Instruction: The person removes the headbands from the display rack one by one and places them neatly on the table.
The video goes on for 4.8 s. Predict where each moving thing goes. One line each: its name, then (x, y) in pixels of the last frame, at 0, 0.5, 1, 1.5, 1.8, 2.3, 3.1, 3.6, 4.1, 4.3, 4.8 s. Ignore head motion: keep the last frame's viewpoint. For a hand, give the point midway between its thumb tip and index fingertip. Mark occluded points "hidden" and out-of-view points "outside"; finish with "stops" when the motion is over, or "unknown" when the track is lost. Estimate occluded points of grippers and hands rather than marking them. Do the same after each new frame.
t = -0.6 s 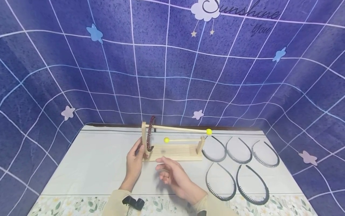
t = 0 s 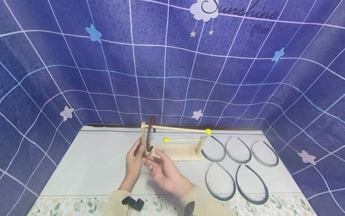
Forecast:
dark red toothed headband: (150, 133) (150, 133) (150, 133) (150, 132) (149, 130) (148, 130) (160, 133) (168, 137) (180, 142) (185, 143) (201, 145)
right hand: (147, 153) (145, 149) (147, 145) (152, 145) (153, 144) (153, 143) (173, 140) (183, 142) (195, 146) (202, 148) (218, 148)

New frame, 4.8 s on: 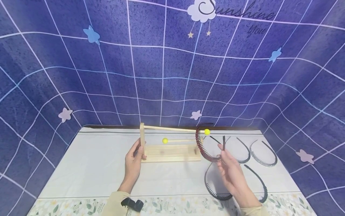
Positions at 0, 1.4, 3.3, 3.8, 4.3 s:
dark red toothed headband: (200, 145) (251, 170) (281, 201) stops
right hand: (216, 148) (271, 169) (299, 182) unknown

